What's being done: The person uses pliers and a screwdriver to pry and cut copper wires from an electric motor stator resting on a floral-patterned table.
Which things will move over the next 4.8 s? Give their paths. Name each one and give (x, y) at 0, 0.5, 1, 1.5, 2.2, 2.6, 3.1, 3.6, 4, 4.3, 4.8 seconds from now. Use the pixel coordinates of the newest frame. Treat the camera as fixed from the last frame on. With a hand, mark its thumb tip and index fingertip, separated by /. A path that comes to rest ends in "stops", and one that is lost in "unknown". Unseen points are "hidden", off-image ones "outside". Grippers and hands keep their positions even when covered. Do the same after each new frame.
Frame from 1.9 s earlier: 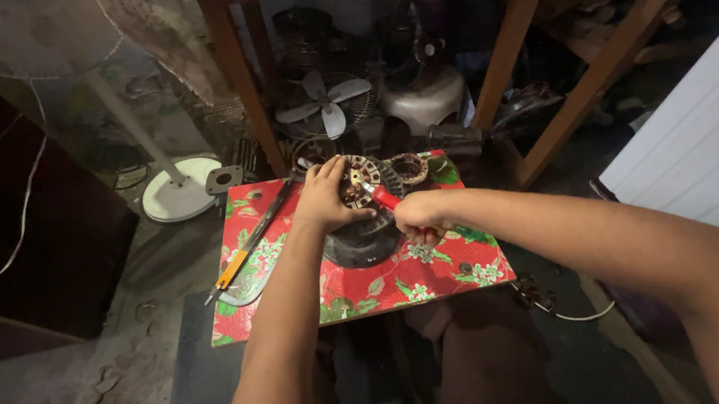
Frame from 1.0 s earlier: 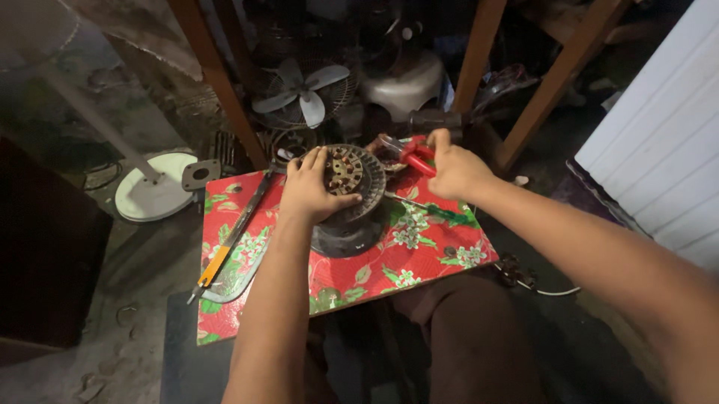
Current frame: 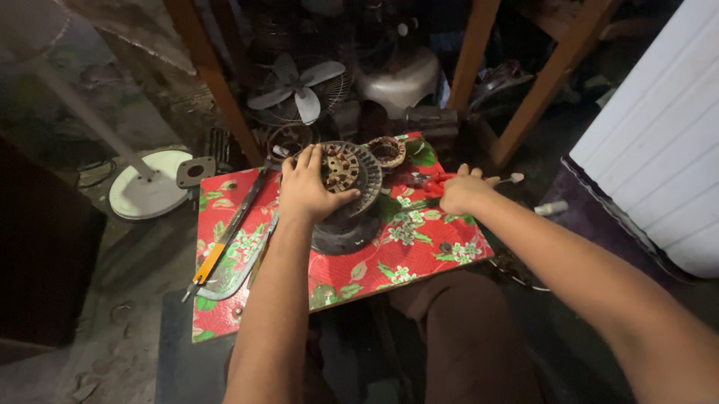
red-handled cutting pliers: (436, 183) (410, 162) (370, 172) (366, 173) (375, 197) (366, 184) (374, 178) (413, 197) (397, 215) stops
green-handled screwdriver: (422, 203) (422, 203) (422, 203) (422, 203) (422, 203) (422, 203) (422, 203) (422, 203) (422, 203) (422, 203) (435, 132)
left hand: (355, 197)/(314, 144) (354, 194)/(312, 143) (357, 192)/(308, 145) (357, 190)/(307, 147) (355, 191)/(309, 146) (336, 184)/(314, 149) (320, 158)/(310, 154) stops
right hand: (448, 205)/(450, 189) (432, 192)/(429, 163) (396, 183)/(395, 154) (388, 183)/(392, 168) (365, 170)/(365, 158) (368, 188)/(386, 181) (379, 176)/(394, 172) (420, 182)/(431, 190) (413, 187)/(416, 192) (441, 209)/(440, 190) (445, 148)/(452, 139)

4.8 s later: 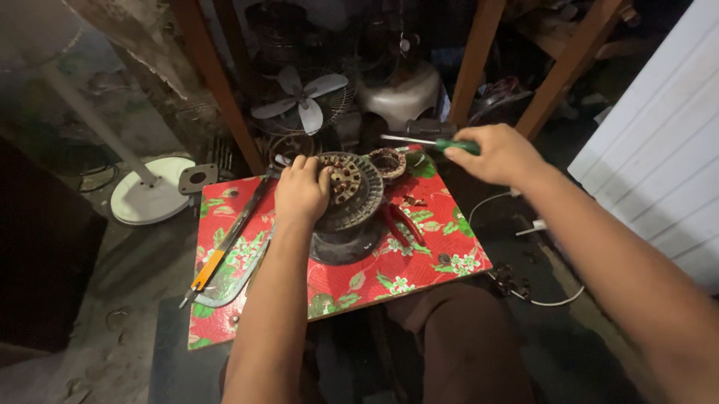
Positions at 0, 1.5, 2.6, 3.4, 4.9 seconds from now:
red-handled cutting pliers: (401, 222) (401, 222) (401, 222) (401, 222) (392, 195)
green-handled screwdriver: (440, 144) (379, 191) (383, 198) (382, 193) (445, 238)
left hand: (329, 169)/(319, 165) (314, 154)/(283, 151) (310, 155)/(297, 156) (298, 159)/(296, 160) (309, 160)/(308, 158)
right hand: (448, 159)/(455, 150) (377, 201)/(391, 200) (381, 203)/(402, 216) (382, 202)/(394, 209) (414, 225)/(390, 211)

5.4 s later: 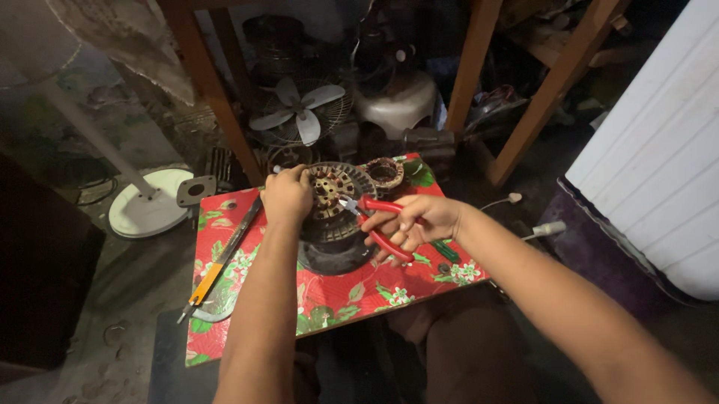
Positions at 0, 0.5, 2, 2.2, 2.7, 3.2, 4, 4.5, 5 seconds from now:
red-handled cutting pliers: (377, 219) (378, 210) (371, 220) (381, 213) (394, 205) (377, 200) (371, 198) (376, 194) (381, 195)
right hand: (406, 223)/(367, 229) (394, 210)/(357, 217) (386, 224)/(361, 223) (375, 230)/(382, 207) (401, 224)/(394, 220) (404, 228)/(388, 207) (391, 205)/(383, 192) (401, 205)/(394, 207) (410, 218)/(388, 214)

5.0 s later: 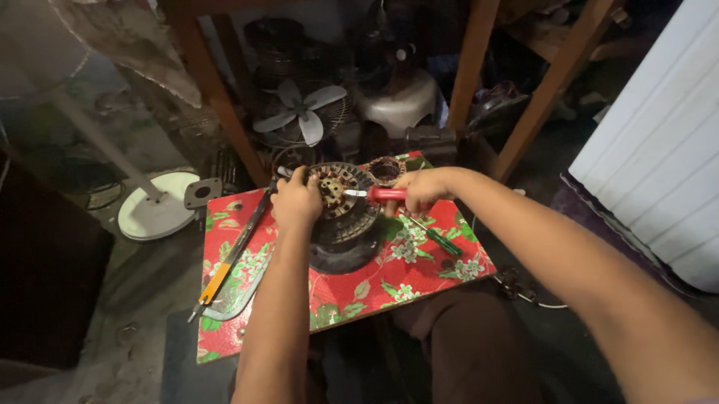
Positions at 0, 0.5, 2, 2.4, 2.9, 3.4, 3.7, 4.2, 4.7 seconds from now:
red-handled cutting pliers: (383, 195) (375, 197) (377, 196) (380, 194) (376, 194) (367, 202) (368, 216) (400, 194) (409, 172)
right hand: (413, 217)/(391, 214) (403, 232)/(385, 208) (409, 208)/(384, 202) (414, 204)/(383, 201) (407, 211)/(390, 211) (395, 218)/(375, 193) (396, 238)/(377, 217) (417, 216)/(419, 206) (414, 166)/(415, 181)

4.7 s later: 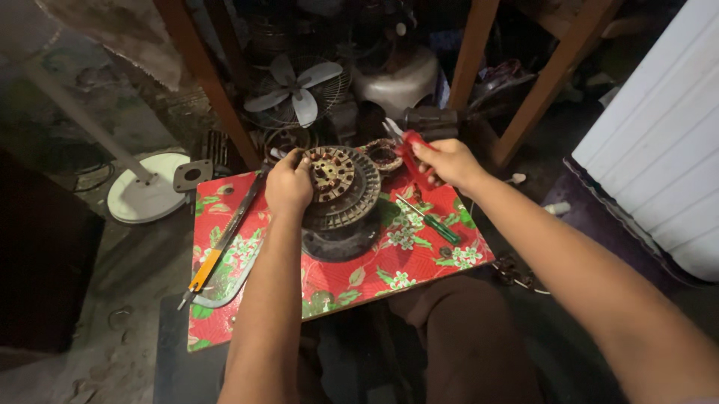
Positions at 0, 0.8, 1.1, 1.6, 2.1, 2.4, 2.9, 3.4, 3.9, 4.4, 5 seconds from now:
red-handled cutting pliers: (412, 154) (373, 161) (378, 166) (372, 181) (376, 170) (375, 180) (363, 179) (375, 183) (374, 178) (371, 184) (368, 169)
left hand: (306, 157)/(299, 148) (305, 159)/(298, 151) (306, 159)/(298, 151) (305, 159)/(297, 151) (304, 160)/(295, 152) (303, 160)/(294, 152) (303, 160)/(294, 152) (305, 161)/(294, 152) (303, 162)/(296, 162) (303, 160)/(292, 152) (301, 163)/(294, 164)
right hand: (418, 147)/(418, 163) (381, 198)/(382, 179) (399, 197)/(389, 180) (392, 199)/(380, 186) (405, 194)/(388, 170) (407, 215)/(392, 185) (397, 212)/(386, 187) (407, 213)/(391, 176) (405, 192)/(382, 160) (400, 218)/(395, 200) (392, 179)/(386, 170)

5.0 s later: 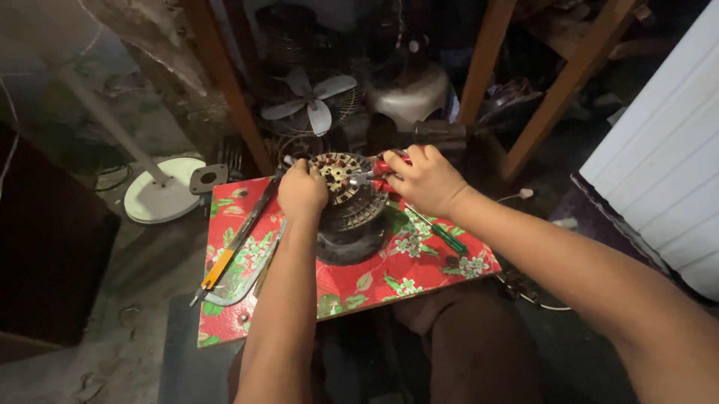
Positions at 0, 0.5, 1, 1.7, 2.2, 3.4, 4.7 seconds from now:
red-handled cutting pliers: (380, 175) (376, 185) (380, 172) (376, 199) (371, 197) (390, 189) (390, 177)
left hand: (315, 168)/(308, 169) (318, 166)/(311, 167) (318, 166)/(312, 171) (318, 168)/(310, 155) (319, 166)/(308, 152) (323, 167)/(311, 155) (350, 220)/(311, 155)
right hand: (403, 185)/(397, 177) (403, 211)/(384, 198) (400, 181)/(396, 171) (399, 221)/(374, 200) (395, 214)/(392, 212) (419, 210)/(387, 206) (412, 181)/(398, 161)

